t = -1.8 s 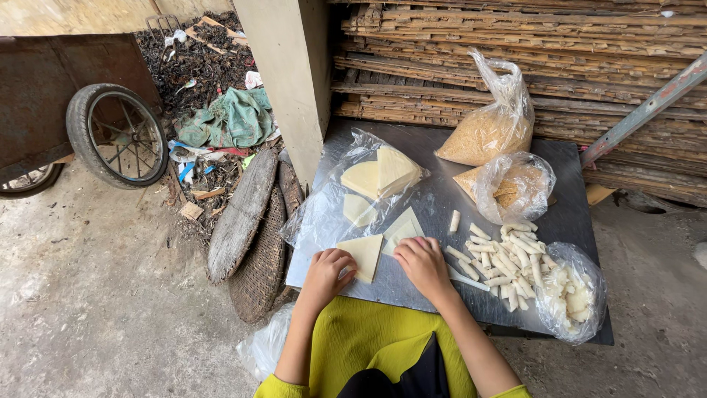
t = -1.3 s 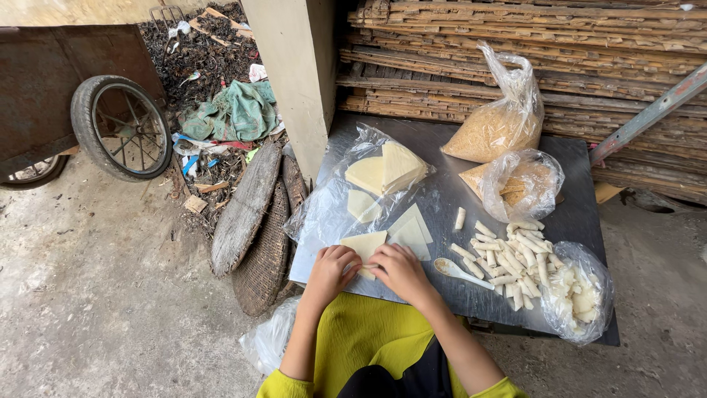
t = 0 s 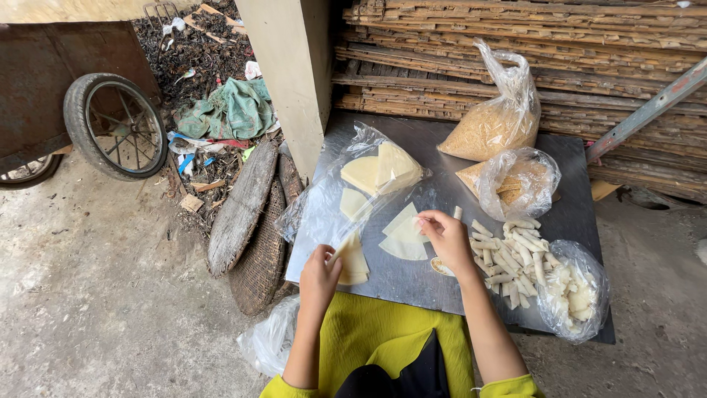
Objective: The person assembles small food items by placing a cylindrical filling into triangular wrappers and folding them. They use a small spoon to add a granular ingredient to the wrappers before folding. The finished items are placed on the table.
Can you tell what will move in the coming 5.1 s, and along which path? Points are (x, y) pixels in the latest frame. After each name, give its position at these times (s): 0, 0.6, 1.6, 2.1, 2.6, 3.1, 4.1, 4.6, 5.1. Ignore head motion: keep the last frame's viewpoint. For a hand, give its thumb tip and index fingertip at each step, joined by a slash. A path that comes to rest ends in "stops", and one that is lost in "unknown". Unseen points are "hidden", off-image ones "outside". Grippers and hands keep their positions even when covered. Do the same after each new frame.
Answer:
thin triangular wrapper: (409, 232) (389, 260) (404, 253) stops
thin triangular wrapper: hidden hidden hidden hidden hidden hidden hidden (380, 254) (397, 255)
left hand: (339, 259)/(331, 251) (376, 278)/(372, 255) (387, 265)/(388, 261) (333, 252)/(321, 241) (336, 253)/(336, 251) (348, 262)/(348, 258) (346, 267)/(343, 262) (321, 261)/(321, 252) (321, 259)/(320, 251)
right hand: (422, 221)/(419, 217) (410, 273)/(408, 268) (419, 271)/(420, 264) (433, 284)/(434, 269) (374, 284)/(375, 271) (357, 266)/(358, 257) (351, 271)/(351, 261) (391, 248)/(389, 246) (388, 267)/(389, 264)

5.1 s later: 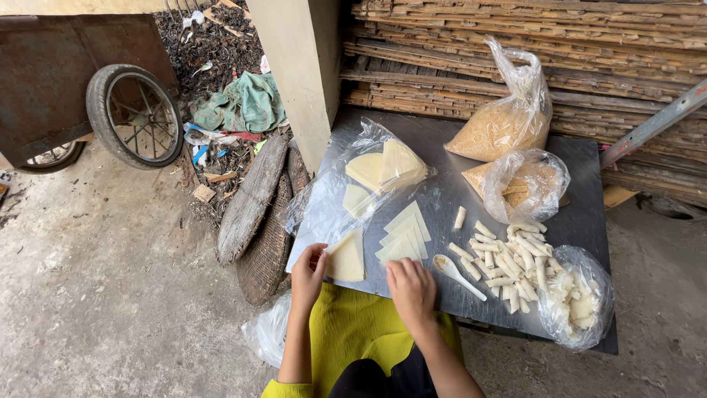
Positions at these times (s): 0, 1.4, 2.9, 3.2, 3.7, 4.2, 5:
thin triangular wrapper: hidden (385, 262) (401, 290) stops
left hand: (325, 254)/(325, 247) (355, 263)/(357, 247) (377, 300)/(374, 293) (380, 300)/(377, 295) (381, 301)/(380, 294) (391, 306)/(385, 287) (392, 284)/(379, 253)
right hand: (391, 265)/(392, 262) (391, 254)/(391, 248) (585, 335)/(585, 302) (590, 327)/(579, 293) (594, 324)/(575, 314) (496, 302)/(475, 282) (428, 282)/(402, 264)

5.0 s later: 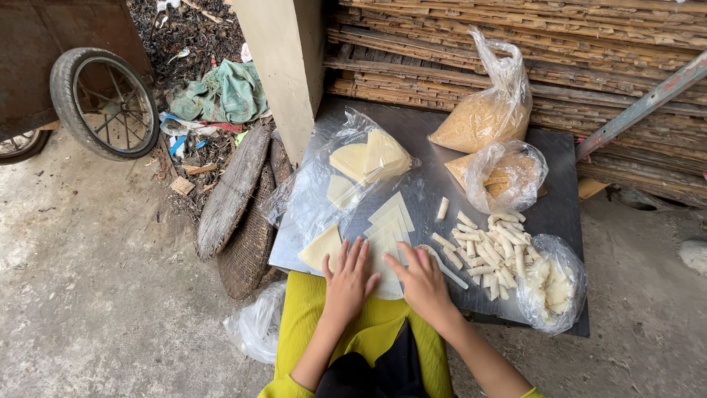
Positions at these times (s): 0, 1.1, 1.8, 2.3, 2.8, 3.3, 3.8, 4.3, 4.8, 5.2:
right hand: (412, 272)/(387, 255) (417, 250)/(394, 221) (422, 236)/(396, 206) (421, 227)/(395, 202) (417, 237)/(392, 211) (421, 238)/(386, 216) (416, 224)/(396, 198) (413, 218)/(400, 194) (423, 227)/(397, 202) (421, 218)/(399, 194)

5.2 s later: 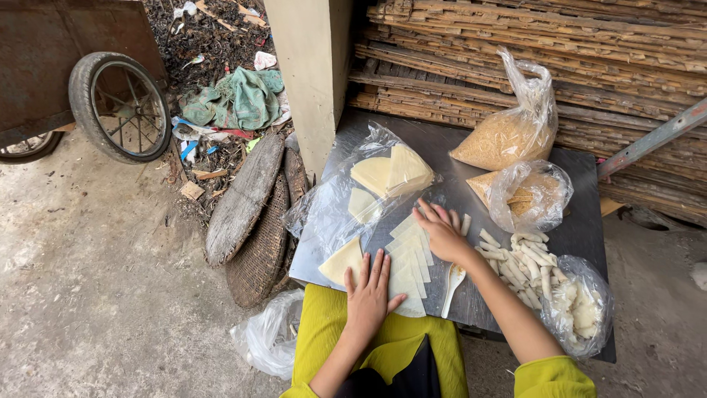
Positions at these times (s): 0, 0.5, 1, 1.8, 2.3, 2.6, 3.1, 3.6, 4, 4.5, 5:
white plastic spoon: (452, 286) (452, 286) (465, 284) (541, 204) (531, 205) (534, 208) (435, 284) (412, 292) stops
left hand: (406, 294)/(385, 255) (405, 319)/(393, 270) (389, 312)/(393, 301) (393, 308)/(396, 302) (395, 310)/(398, 302) (393, 310)/(398, 301) (394, 310)/(398, 304) (393, 312)/(396, 305) (392, 310)/(395, 302) stops
right hand: (437, 235)/(416, 210) (449, 235)/(454, 221) (458, 296)/(468, 283) (542, 207)/(542, 204) (549, 206)/(539, 199) (558, 215)/(547, 211) (457, 291)/(446, 286) (431, 299)/(423, 292) (434, 301)/(424, 293) stops

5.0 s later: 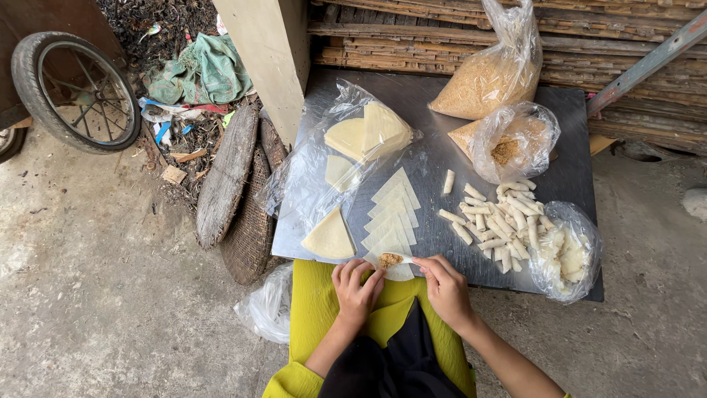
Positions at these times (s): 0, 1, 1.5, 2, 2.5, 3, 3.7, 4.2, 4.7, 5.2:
white plastic spoon: (398, 259) (452, 242) (457, 246) stops
thin triangular wrapper: (390, 264) (393, 264) (392, 262) (387, 263) (385, 262) (388, 261) (389, 255) (389, 252) (390, 250) (390, 245)
left hand: (381, 276)/(380, 269) (381, 276)/(381, 266) (381, 275)/(382, 264) (382, 275)/(382, 266) (378, 262)/(381, 256) (379, 267)/(383, 260) (384, 259)/(384, 253) (384, 256)/(385, 249) (385, 252)/(386, 245) (386, 249)/(386, 240)
right hand: (426, 266)/(416, 258) (468, 251)/(474, 245) (406, 296)/(409, 276) (388, 285)/(392, 262) (391, 261)/(392, 257) (394, 259)/(396, 255) (391, 259)/(395, 247) (391, 256)/(395, 249) (391, 253)/(395, 248) (394, 248)/(396, 240)

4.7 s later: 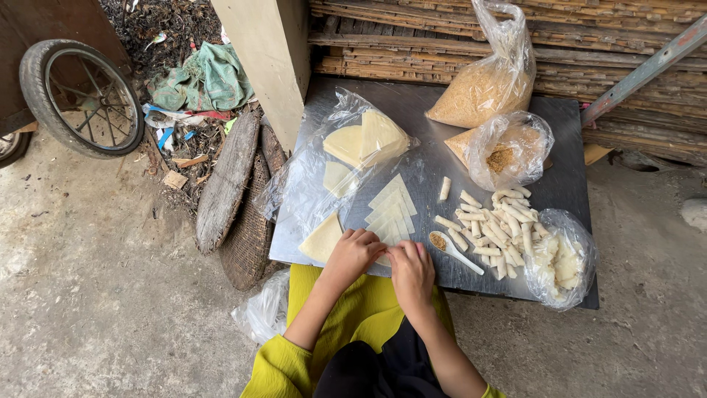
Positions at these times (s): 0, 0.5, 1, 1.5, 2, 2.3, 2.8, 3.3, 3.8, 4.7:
white plastic spoon: (451, 249) (451, 249) (451, 249) (451, 249) (451, 249) (451, 249) (448, 249) (405, 268) (401, 259) (417, 255)
thin triangular wrapper: (386, 253) (386, 248) (384, 242) (397, 237) (471, 227) (532, 226) hidden hidden hidden hidden
left hand: (381, 255)/(382, 248) (383, 252)/(383, 243) (382, 245)/(384, 235) (372, 261)/(372, 255) (373, 265)/(372, 260) (382, 274)/(378, 263) (390, 280)/(389, 276) (384, 281)/(383, 278) (376, 278)/(375, 273) (371, 272)/(369, 262)
right hand: (388, 256)/(391, 252) (390, 252)/(392, 244) (391, 251)/(393, 241) (384, 249)/(393, 226) (461, 223)/(468, 212) (509, 230)/(516, 220) (461, 259)/(468, 260) (426, 264)/(427, 263) (426, 272)/(417, 260) (429, 265)/(428, 258)

